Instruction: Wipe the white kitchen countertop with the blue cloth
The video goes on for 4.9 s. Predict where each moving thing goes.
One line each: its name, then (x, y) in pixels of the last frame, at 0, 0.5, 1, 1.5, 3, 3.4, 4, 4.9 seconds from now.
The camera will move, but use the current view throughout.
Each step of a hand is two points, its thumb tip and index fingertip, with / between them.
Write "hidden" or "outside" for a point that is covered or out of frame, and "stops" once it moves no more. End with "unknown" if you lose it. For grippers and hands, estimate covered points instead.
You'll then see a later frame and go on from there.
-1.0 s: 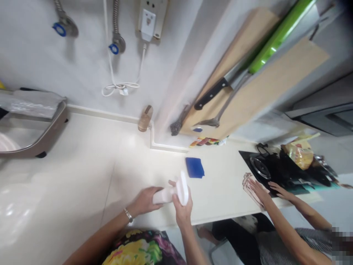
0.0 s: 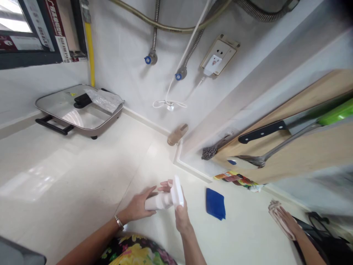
white spray bottle: (163, 200) (162, 202) (162, 205) (159, 203) (142, 221) (118, 233) (69, 216) (153, 226)
left hand: (154, 213)/(158, 189) (154, 213)/(158, 198) (154, 217)/(157, 200) (153, 219)/(154, 203) (144, 244)/(143, 225) (127, 251)/(123, 234) (95, 227)/(89, 216) (147, 249)/(148, 229)
right hand: (179, 208)/(169, 183) (177, 211)/(168, 186) (176, 213)/(166, 188) (175, 201)/(161, 186) (156, 199)/(140, 199) (121, 218)/(106, 218) (31, 202)/(27, 199) (175, 216)/(154, 203)

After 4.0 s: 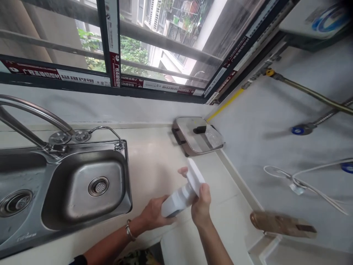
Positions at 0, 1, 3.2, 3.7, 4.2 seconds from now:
white spray bottle: (180, 199) outside outside outside (257, 259)
left hand: (174, 220)/(172, 207) outside outside outside outside/(229, 252)
right hand: (203, 184)/(183, 173) outside outside outside/(295, 252) outside/(286, 246)

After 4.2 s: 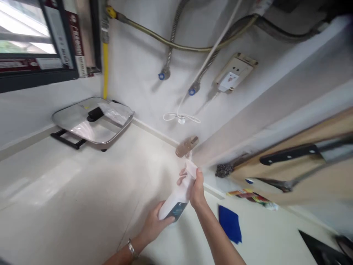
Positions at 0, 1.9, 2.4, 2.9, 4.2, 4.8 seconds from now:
white spray bottle: (178, 199) outside outside (274, 213) (277, 217) (277, 217)
blue cloth: (230, 224) (230, 224) (230, 224) (230, 224) (219, 262) (138, 209)
left hand: (172, 218)/(169, 206) (207, 254)/(201, 251) unknown
right hand: (200, 171)/(185, 176) outside unknown

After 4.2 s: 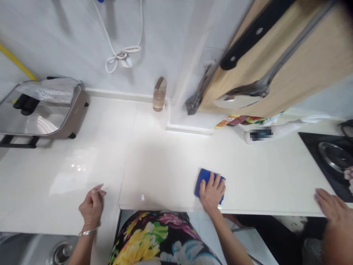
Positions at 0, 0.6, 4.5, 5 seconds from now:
blue cloth: (209, 185) (127, 173) (263, 195) (236, 165)
right hand: (205, 182)/(213, 173) (118, 181)/(118, 164) (256, 191)/(264, 185) (231, 158)/(240, 156)

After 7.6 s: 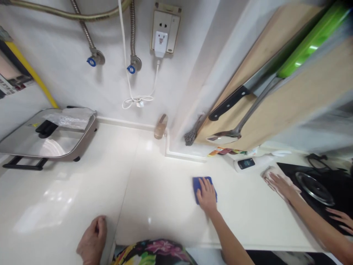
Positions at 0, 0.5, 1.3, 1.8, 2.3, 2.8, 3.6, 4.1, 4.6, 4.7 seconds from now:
blue cloth: (204, 190) (216, 183) (160, 194) (173, 220) (118, 208) (110, 201) (143, 162) (144, 138) (144, 147) (145, 153)
left hand: (102, 218)/(102, 219) (103, 217)/(103, 219) (102, 221)/(104, 221) (100, 224)/(104, 221) (94, 229)/(102, 225) (103, 214)/(105, 206) (151, 169)/(151, 159) (149, 144)/(151, 138) (150, 153)/(153, 146) (151, 162)/(155, 154)
right hand: (200, 190)/(200, 180) (209, 177)/(216, 173) (154, 202)/(153, 187) (172, 236)/(160, 221) (114, 226)/(103, 214) (149, 208)/(144, 196) (190, 224)/(190, 210) unknown

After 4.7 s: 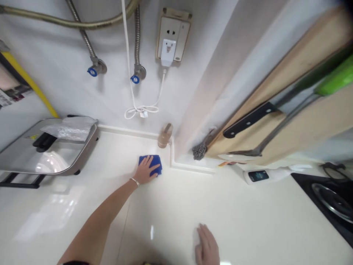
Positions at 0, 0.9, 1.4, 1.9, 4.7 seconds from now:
blue cloth: (150, 165) (156, 183) (161, 156) (160, 163) (148, 169)
left hand: (157, 174)/(160, 165) (161, 187)/(160, 173) (166, 159)/(165, 150) (166, 166)/(165, 157) (154, 174)/(156, 164)

